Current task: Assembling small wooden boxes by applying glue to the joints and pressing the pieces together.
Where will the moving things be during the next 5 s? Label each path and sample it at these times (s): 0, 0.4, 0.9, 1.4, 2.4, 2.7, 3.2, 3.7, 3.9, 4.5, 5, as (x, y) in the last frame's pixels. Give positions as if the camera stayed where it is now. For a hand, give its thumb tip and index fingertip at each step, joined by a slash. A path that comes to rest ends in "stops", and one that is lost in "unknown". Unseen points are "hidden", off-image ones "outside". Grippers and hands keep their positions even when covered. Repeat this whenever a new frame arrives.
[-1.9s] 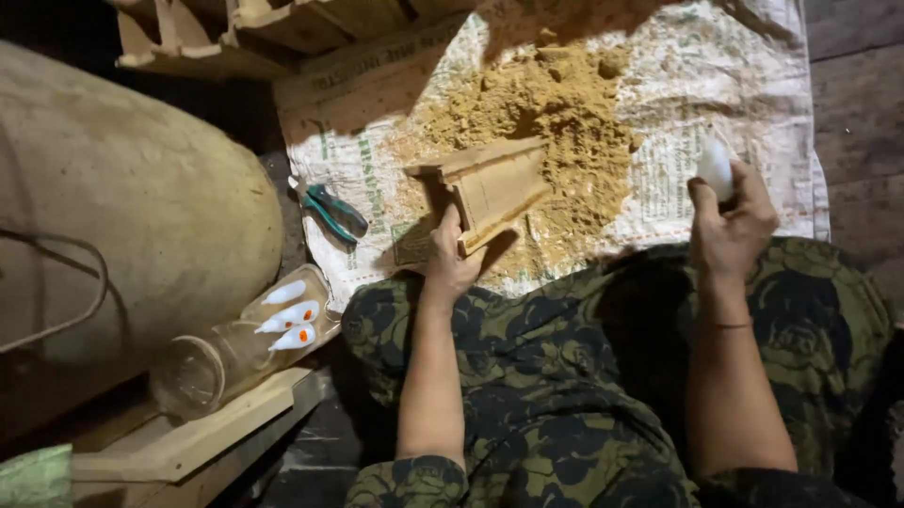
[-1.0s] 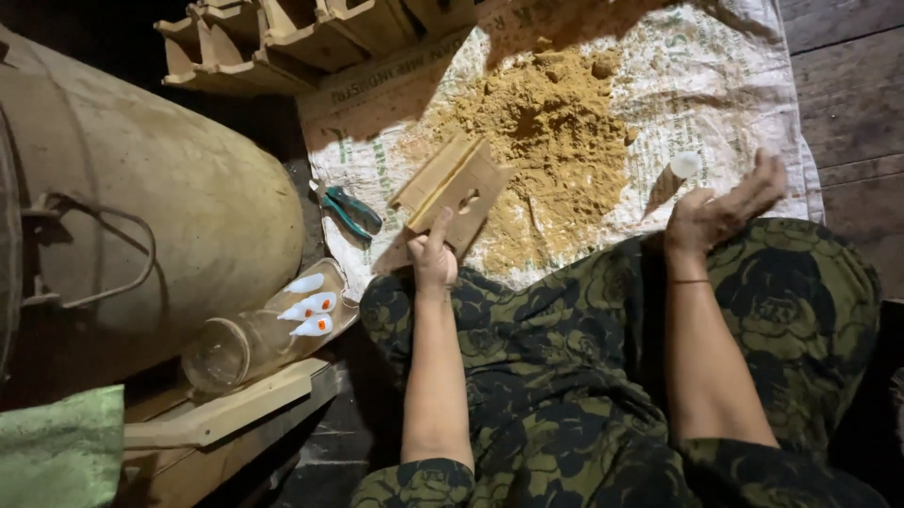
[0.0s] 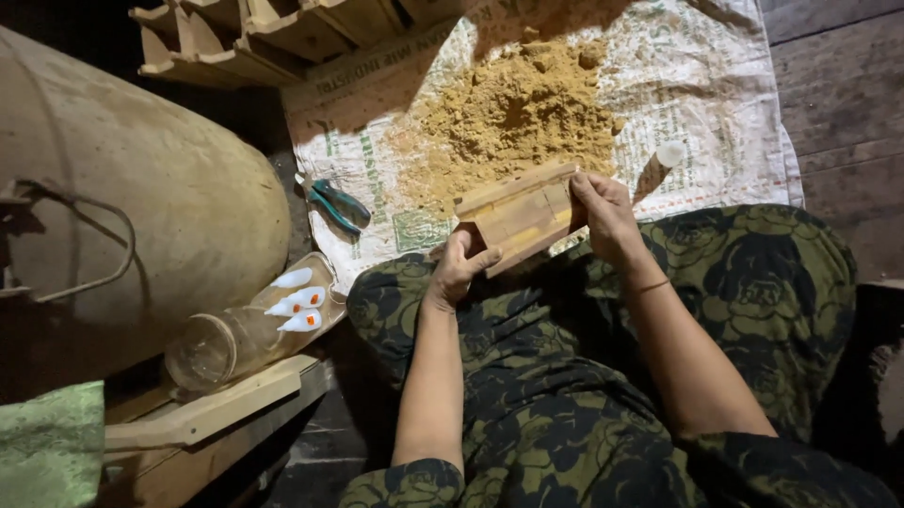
small wooden box: (520, 217) (499, 202) (497, 188) (505, 193) (513, 190) (507, 188) (509, 189) (509, 187) (509, 187) (508, 186) (499, 178)
left hand: (495, 258)/(491, 237) (487, 220)/(479, 211) (488, 209)/(480, 198) (479, 216)/(479, 214) (491, 236)/(475, 190) (497, 231)/(482, 189) (500, 230)/(481, 187) (499, 230)/(481, 188) (500, 230)/(482, 187) (501, 228)/(482, 185) (494, 220)/(471, 179)
right hand: (574, 171)/(572, 201) (567, 163)/(555, 171) (561, 153)/(555, 148) (557, 191)/(562, 183) (557, 204)/(569, 178) (555, 198)/(562, 176) (560, 194)/(567, 172) (544, 199)/(561, 176) (555, 203)/(565, 176) (551, 210)/(567, 181) (577, 169)/(573, 156)

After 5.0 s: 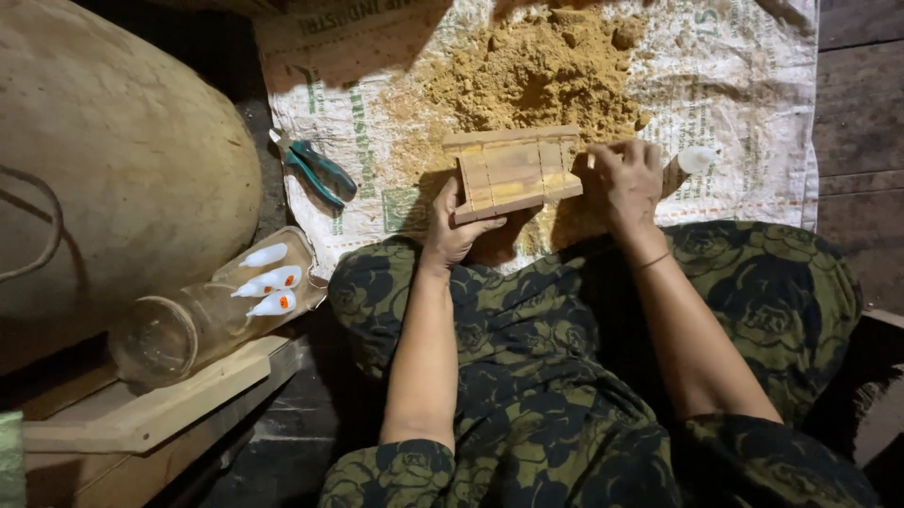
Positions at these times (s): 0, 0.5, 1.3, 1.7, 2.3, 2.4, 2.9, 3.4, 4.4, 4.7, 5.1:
left hand: (502, 219)/(481, 169) (504, 219)/(486, 173) (480, 229)/(467, 186) (505, 226)/(490, 177) (506, 222)/(488, 170) (502, 216)/(479, 163) (501, 211)/(474, 159) (505, 211)/(479, 164) (498, 217)/(490, 170) (501, 212)/(492, 171) (508, 207)/(483, 163)
right hand: (591, 166)/(590, 152) (565, 189)/(569, 186) (556, 212)/(574, 180) (553, 197)/(572, 176) (589, 152)/(598, 145) (600, 163)/(601, 155) (585, 166)/(592, 171) (516, 199)/(516, 183) (497, 229)/(500, 197) (503, 226)/(509, 194) (602, 160)/(598, 157)

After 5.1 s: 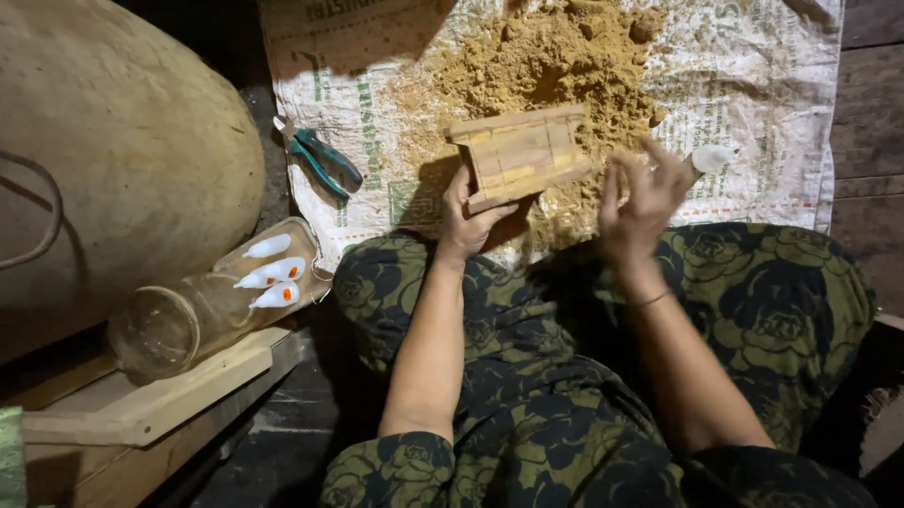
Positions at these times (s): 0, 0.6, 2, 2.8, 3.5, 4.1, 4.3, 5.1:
small wooden box: (521, 155) (530, 158) (539, 162) (538, 161) (532, 163) stops
left hand: (519, 203)/(495, 158) (521, 208)/(498, 161) (506, 216)/(498, 177) (521, 214)/(513, 174) (520, 213)/(499, 166) (516, 218)/(504, 167) (521, 216)/(504, 168) (512, 220)/(508, 172)
right hand: (617, 158)/(612, 154) (612, 174)/(613, 179) (491, 237)/(490, 208) (496, 238)/(484, 209) (624, 164)/(623, 154) (599, 181)/(611, 154) (584, 187)/(617, 149) (512, 225)/(514, 191)

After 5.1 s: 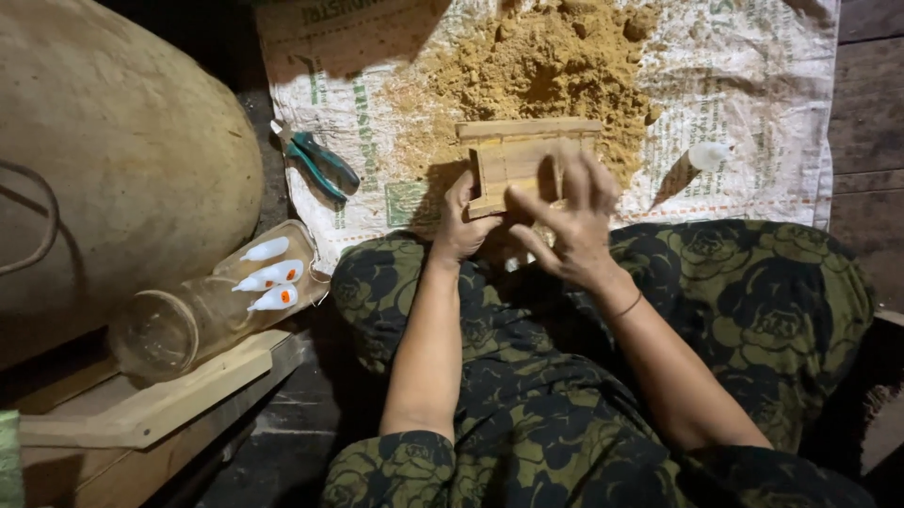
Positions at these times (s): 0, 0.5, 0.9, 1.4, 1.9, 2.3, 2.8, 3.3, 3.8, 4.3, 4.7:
left hand: (509, 220)/(504, 172) (513, 214)/(504, 177) (514, 207)/(496, 170) (512, 211)/(489, 170) (516, 215)/(502, 169) (517, 223)/(505, 178) (496, 225)/(485, 182) (515, 221)/(501, 172) (511, 215)/(495, 168) (518, 221)/(503, 173) (508, 224)/(495, 174)
right hand: (509, 225)/(509, 191) (473, 249)/(472, 206) (530, 209)/(520, 191) (605, 194)/(607, 188) (588, 202)/(596, 197) (591, 198)/(602, 181) (588, 195)/(607, 175) (579, 206)/(603, 166) (600, 197)/(603, 189) (579, 207)/(587, 195) (588, 203)/(598, 182)

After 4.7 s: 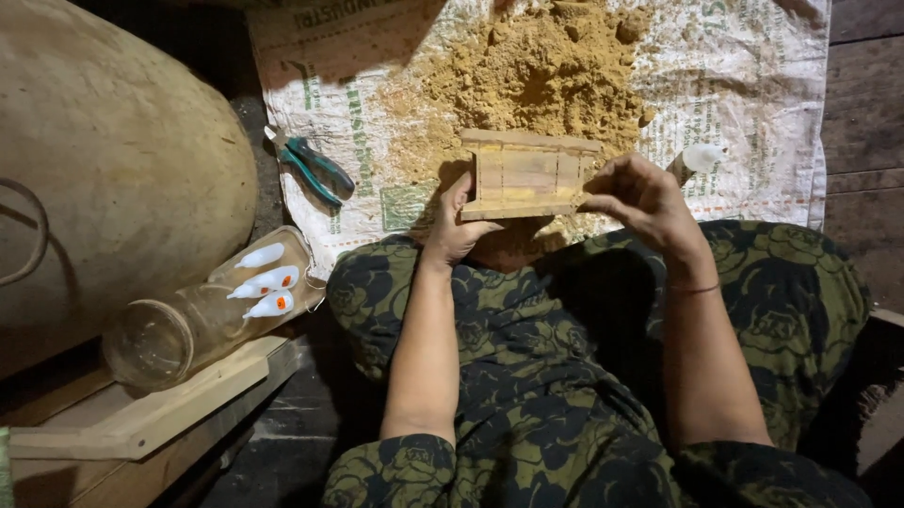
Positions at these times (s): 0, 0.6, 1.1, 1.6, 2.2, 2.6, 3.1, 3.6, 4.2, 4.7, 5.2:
small wooden box: (528, 175) (530, 176) (526, 175) (522, 169) (515, 165) (514, 166) (515, 167) (513, 167) (513, 166) (510, 162) (506, 157)
left hand: (503, 227)/(489, 178) (509, 226)/(497, 177) (511, 224)/(495, 174) (512, 217)/(493, 168) (508, 212)/(488, 163) (511, 213)/(491, 164) (511, 215)/(491, 169) (508, 211)/(492, 167) (507, 212)/(488, 164) (503, 208)/(481, 162) (502, 205)/(476, 159)
right hand: (583, 206)/(593, 184) (563, 197)/(589, 169) (556, 194)/(582, 163) (597, 195)/(603, 195) (538, 207)/(533, 201) (528, 217)/(529, 199) (529, 212)/(532, 193) (527, 215)/(533, 208) (528, 215)/(530, 201) (517, 216)/(525, 194) (611, 193)/(613, 188)

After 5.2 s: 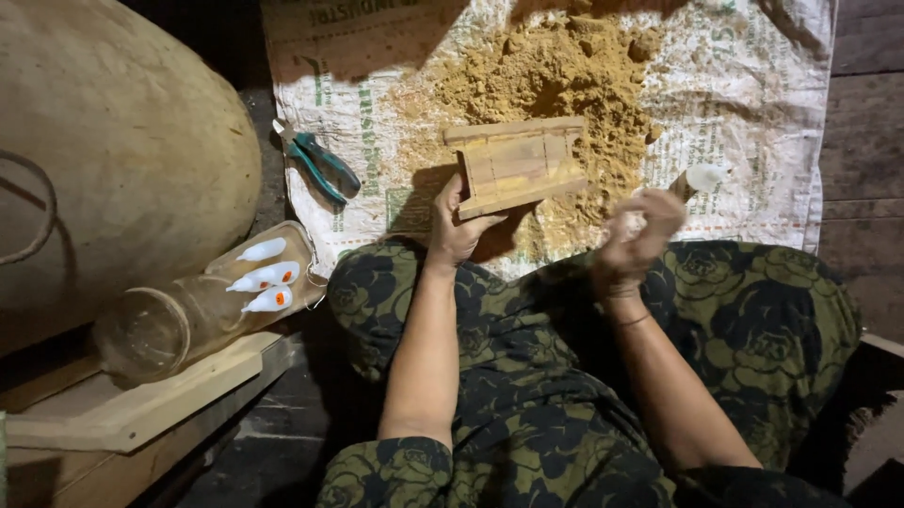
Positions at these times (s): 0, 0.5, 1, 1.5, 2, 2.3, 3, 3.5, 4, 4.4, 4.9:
small wooden box: (517, 167) (518, 168) (522, 168) (530, 173) (524, 168) (519, 166) (526, 170) (525, 170) (535, 173) (525, 171) (522, 171)
white plastic glue bottle: (703, 178) (705, 178) (686, 174) (644, 173) (566, 238) (668, 199) stops
left hand: (510, 213)/(488, 166) (510, 214)/(495, 175) (514, 214)/(493, 172) (519, 219)/(501, 175) (518, 214)/(497, 174) (512, 213)/(490, 174) (519, 216)/(498, 176) (514, 220)/(501, 180) (513, 222)/(510, 177) (514, 217)/(495, 175) (516, 215)/(495, 173)
right hand: (617, 207)/(620, 203) (680, 181)/(725, 174) (667, 167)/(688, 165) (618, 179)/(627, 168) (553, 228)/(552, 222) (649, 192)/(665, 177) (537, 221)/(543, 200) (514, 235)/(520, 226) (512, 232)/(518, 209) (534, 225)/(547, 197) (547, 218)/(557, 200)

